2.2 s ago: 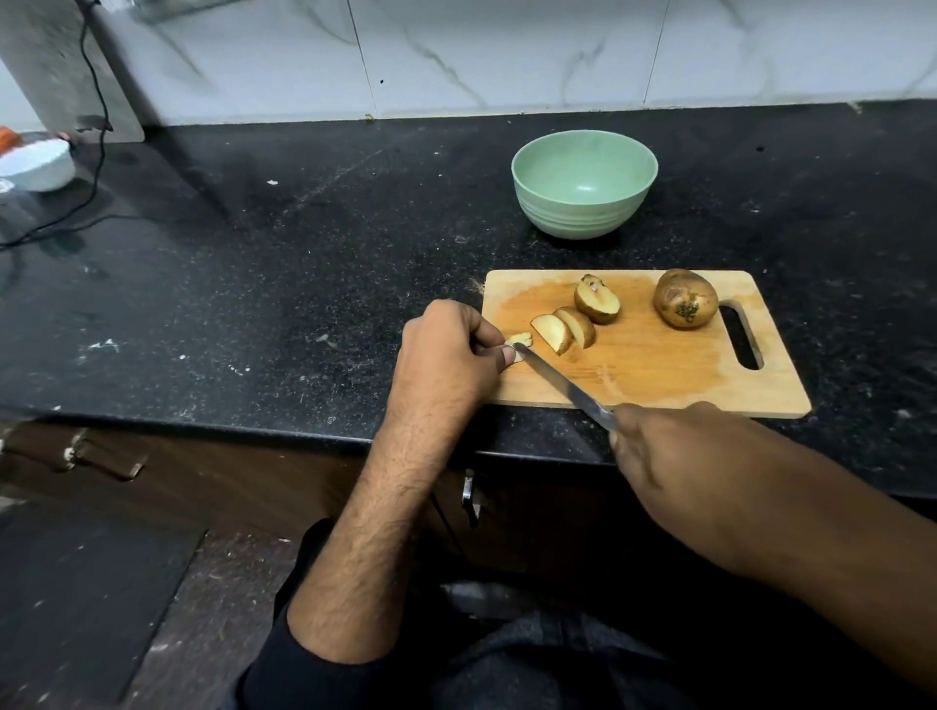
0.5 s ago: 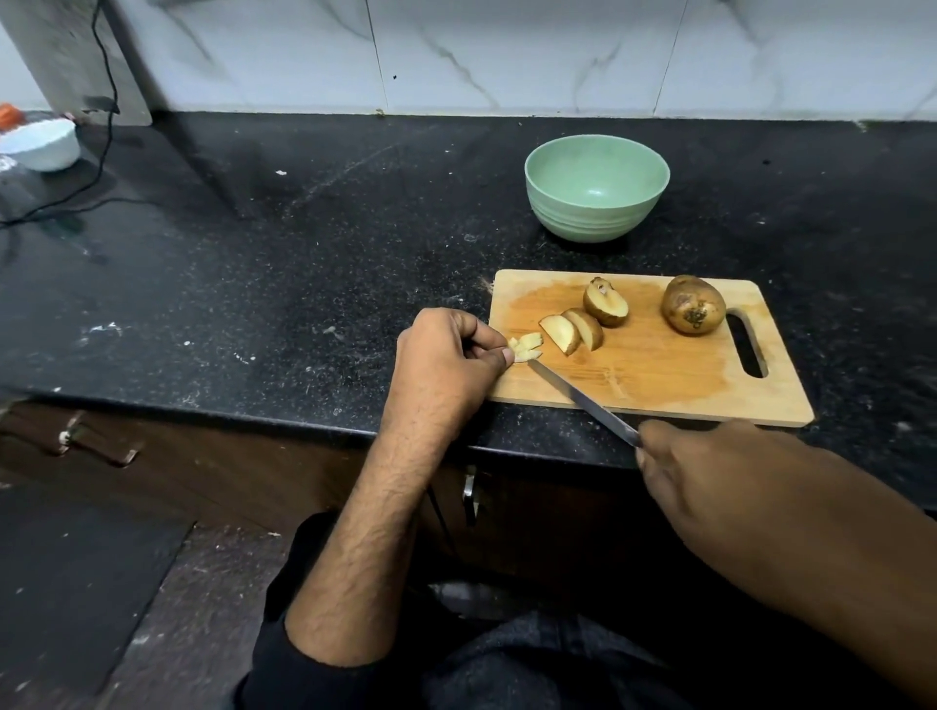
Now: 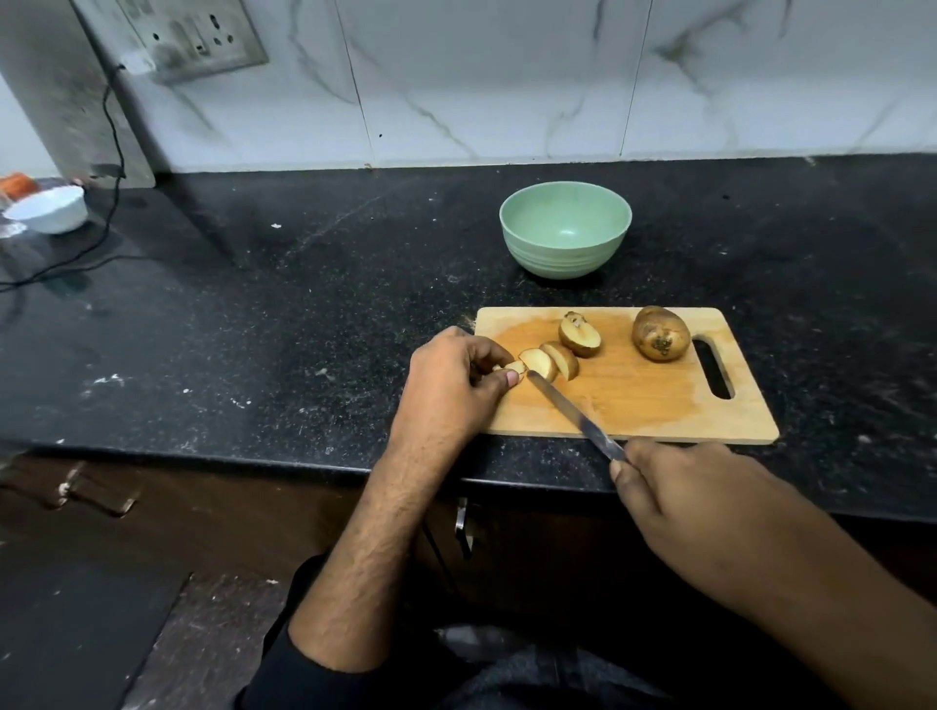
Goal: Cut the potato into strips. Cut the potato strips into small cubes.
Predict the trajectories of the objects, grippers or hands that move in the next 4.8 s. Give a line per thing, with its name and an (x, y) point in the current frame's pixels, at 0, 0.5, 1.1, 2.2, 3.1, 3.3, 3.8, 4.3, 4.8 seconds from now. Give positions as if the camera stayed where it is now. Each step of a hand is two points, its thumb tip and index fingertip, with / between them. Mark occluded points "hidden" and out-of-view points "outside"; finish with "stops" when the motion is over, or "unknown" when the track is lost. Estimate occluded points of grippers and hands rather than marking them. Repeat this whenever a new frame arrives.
steel kitchen knife: (586, 425) (602, 418) (635, 415) (602, 418) (593, 409) (585, 405) (636, 457) (591, 412) (578, 412)
bunch of small cut potato pieces: (514, 369) (523, 351) hidden hidden (518, 351) stops
pale potato wedge: (537, 363) (544, 351) (544, 365) (545, 385) (551, 388) stops
left hand: (518, 370)/(514, 356) (519, 336)/(519, 336) (573, 376)/(559, 342) (564, 394)/(537, 361) (567, 391)/(550, 368) (566, 390)/(552, 368) (567, 391)/(550, 369) (562, 396)/(542, 367) (562, 394)/(546, 377)
right hand: (609, 442)/(622, 469) (628, 440)/(645, 472) (661, 439)/(666, 466) (616, 436)/(631, 463) (616, 434)/(618, 445) (603, 430)/(606, 439) (659, 492)/(686, 522) (610, 437)/(631, 465) (606, 455)/(602, 433)

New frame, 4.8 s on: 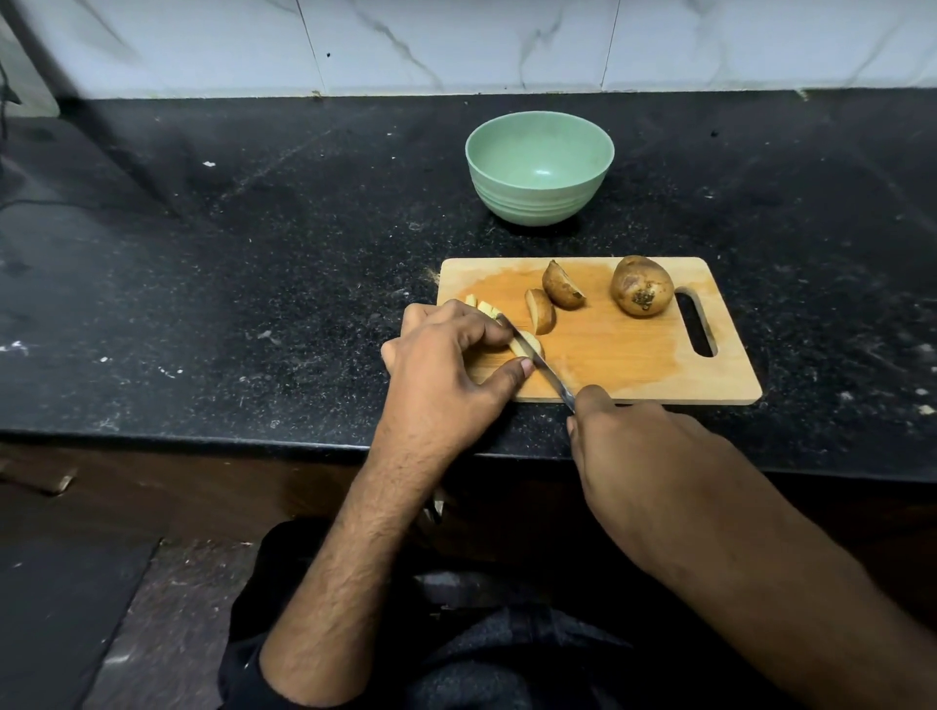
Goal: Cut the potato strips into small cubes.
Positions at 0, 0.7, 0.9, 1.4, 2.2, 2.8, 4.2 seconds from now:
steel kitchen knife: (550, 376) (626, 439) (644, 406) (638, 409) (551, 393) (549, 394) (535, 388)
pale potato wedge: (526, 345) (531, 350) (529, 351) (533, 354) (502, 357) stops
left hand: (534, 357)/(516, 338) (542, 361)/(521, 335) (524, 355)/(530, 318) (545, 358)/(549, 330) (512, 352)/(502, 336) (513, 351)/(503, 333) (503, 360)/(496, 340)
right hand: (579, 422)/(576, 398) (649, 482)/(682, 512) (669, 454)/(695, 499) (669, 443)/(690, 488) (566, 422)/(578, 442) (571, 425)/(586, 438) (555, 419)/(569, 446)

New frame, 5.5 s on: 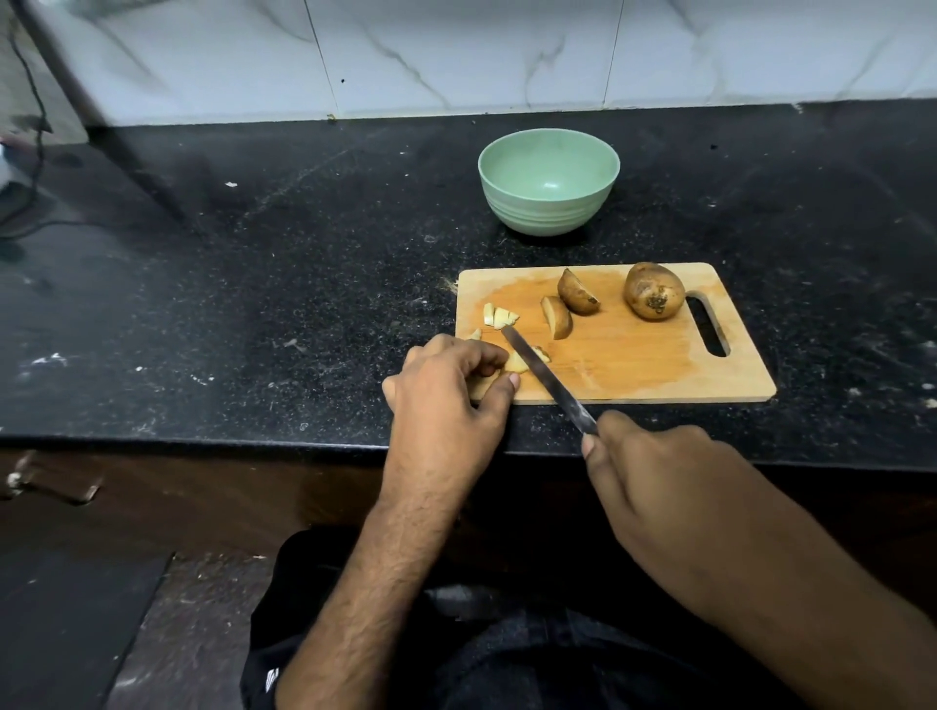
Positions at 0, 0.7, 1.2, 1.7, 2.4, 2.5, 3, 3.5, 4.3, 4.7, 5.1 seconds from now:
steel kitchen knife: (558, 391) (538, 390) (596, 430) (597, 401) (594, 371) (596, 381) (600, 404) (601, 370) (637, 364) (634, 374) (632, 384)
pale potato wedge: (518, 362) (524, 359) (524, 359) (527, 355) (522, 342) (522, 342) (515, 343) (518, 339) hidden hidden hidden
potato wedge with brown skin: (556, 316) (556, 316) (556, 316) (556, 316) (556, 316) (556, 316) (556, 316) (556, 316) (559, 326) (560, 336) (560, 338)
left hand: (520, 370)/(512, 354) (510, 365)/(510, 360) (503, 355)/(503, 342) (528, 350)/(514, 331) (493, 341)/(510, 319) (492, 339)/(509, 316) (495, 353)/(487, 309) (516, 336)/(495, 295) (597, 334)/(568, 289) (583, 339)/(571, 299) (569, 341)/(563, 296)
right hand: (579, 423)/(600, 454) (569, 431)/(569, 431) (617, 469)/(648, 501) (616, 430)/(645, 471) (618, 401)/(628, 432) (616, 409)/(628, 438) (616, 432)/(649, 468) (612, 392)/(630, 417) (657, 391)/(663, 414) (649, 397)/(663, 427) (651, 414)/(675, 454)

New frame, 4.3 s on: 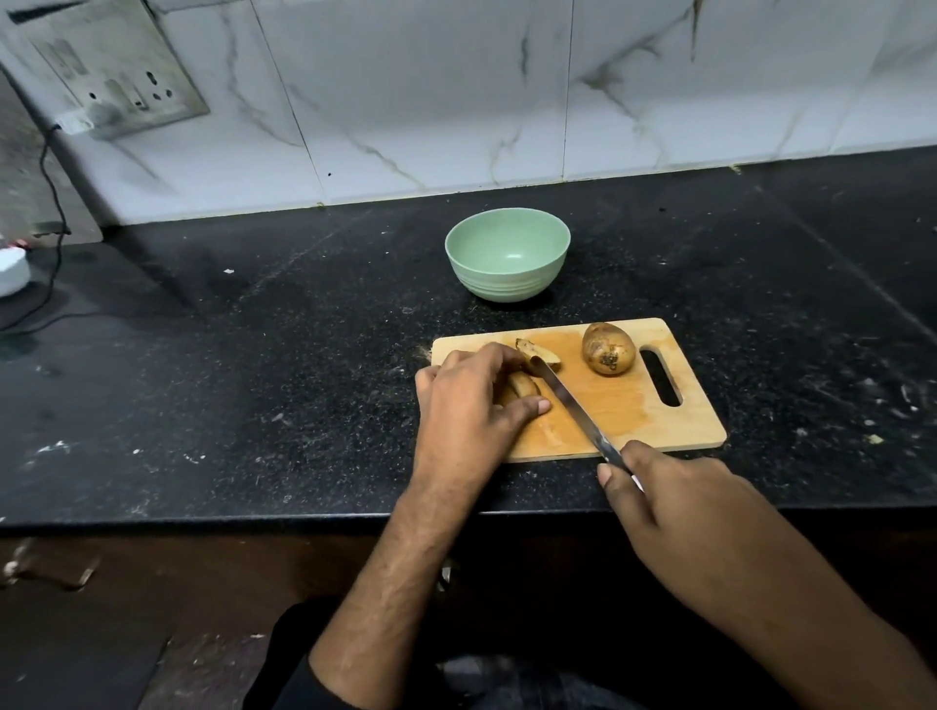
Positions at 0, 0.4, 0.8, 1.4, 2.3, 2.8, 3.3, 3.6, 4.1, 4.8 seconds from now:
steel kitchen knife: (586, 422) (583, 432) (580, 441) (553, 434) (593, 453) (582, 450) (569, 438) (560, 429) (592, 461) (565, 436)
potato wedge with brown skin: (523, 386) (524, 396) (525, 397) (519, 398) (532, 414) stops
left hand: (555, 394)/(525, 354) (542, 399)/(529, 363) (529, 401)/(523, 360) (525, 411)/(503, 375) (549, 432)/(530, 385) (552, 431)/(524, 390) (548, 427)/(529, 401) (548, 427)/(531, 404) (547, 426)/(531, 401) (543, 428)/(518, 401)
right hand: (603, 447)/(615, 467) (596, 453)/(615, 480) (597, 470)/(625, 506) (567, 452)/(579, 469) (611, 479)/(649, 517) (595, 472)/(624, 497) (598, 462)/(608, 475) (587, 450)/(593, 461) (617, 492)/(636, 517) (590, 461)/(614, 488)

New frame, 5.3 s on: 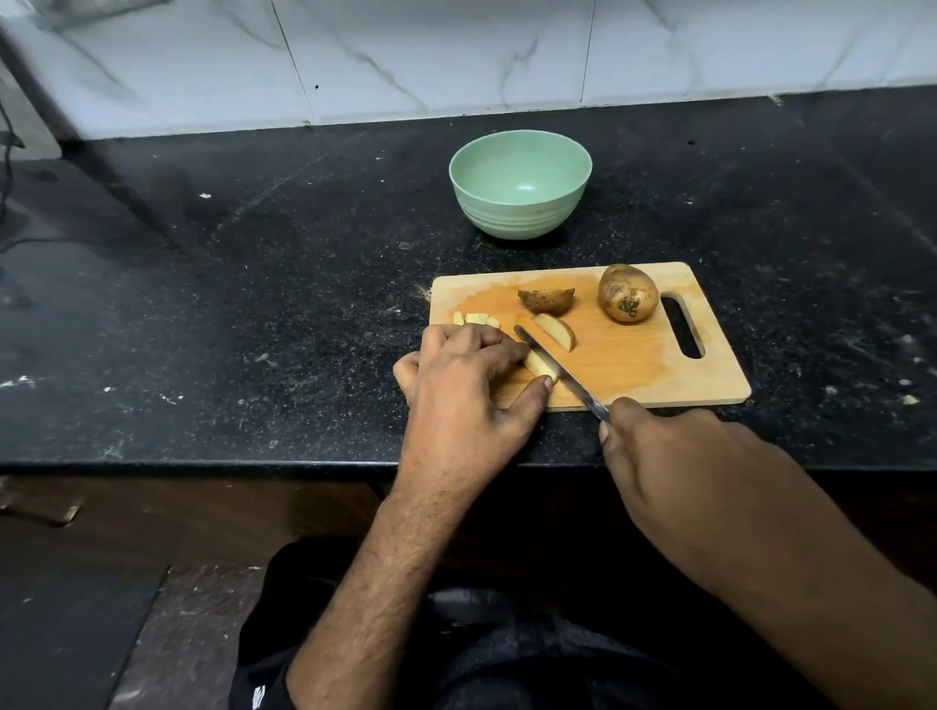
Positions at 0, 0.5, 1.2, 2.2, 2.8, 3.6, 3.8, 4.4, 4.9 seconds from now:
steel kitchen knife: (571, 384) (571, 385) (629, 435) (570, 392) (570, 388) (650, 452) (670, 419) (665, 429) (660, 420)
left hand: (556, 376)/(533, 347) (556, 376)/(533, 350) (556, 376)/(531, 350) (552, 379)/(526, 355) (552, 378)/(526, 357) (550, 377)/(527, 352) (546, 374)/(538, 344) (555, 372)/(571, 352) (569, 351)/(557, 339)
right hand: (599, 408)/(606, 416) (598, 415)/(600, 422) (654, 482)/(672, 491) (596, 416)/(604, 425) (605, 415)/(607, 419) (684, 488)/(720, 520) (711, 468)/(722, 502) (699, 466)/(725, 506) (686, 450)/(717, 496)

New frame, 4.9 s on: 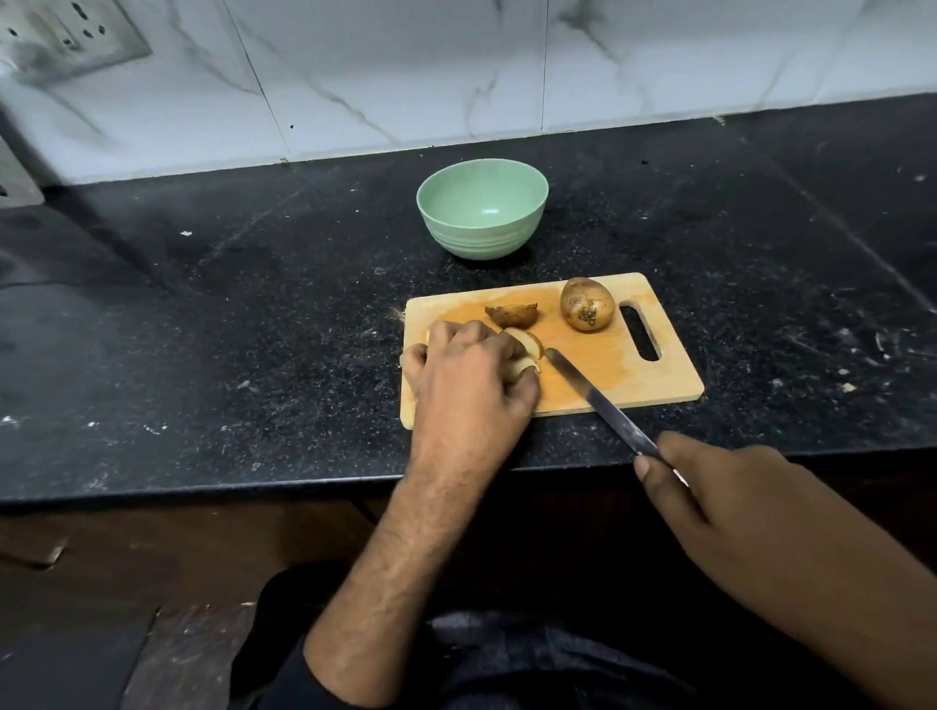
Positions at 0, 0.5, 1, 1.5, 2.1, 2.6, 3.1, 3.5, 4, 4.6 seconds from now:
steel kitchen knife: (615, 419) (567, 409) (568, 400) (580, 412) (577, 415) (563, 406) (565, 403) (557, 400) (544, 396) (596, 443)
potato wedge with brown skin: (520, 369) (500, 374) stops
left hand: (533, 361)/(523, 350) (519, 369)/(504, 344) (515, 369)/(498, 349) (520, 396)/(511, 382) (515, 382)/(494, 368) (503, 370)/(480, 343) (516, 373)/(488, 362) stops
right hand: (638, 445)/(671, 486) (584, 432)/(613, 466) (586, 418)/(601, 433) (597, 435)/(634, 465) (596, 438)/(625, 466) (577, 427)/(606, 448) (577, 424)/(606, 447) (570, 423)/(598, 448) (569, 424)/(577, 431) (623, 478)/(647, 499)

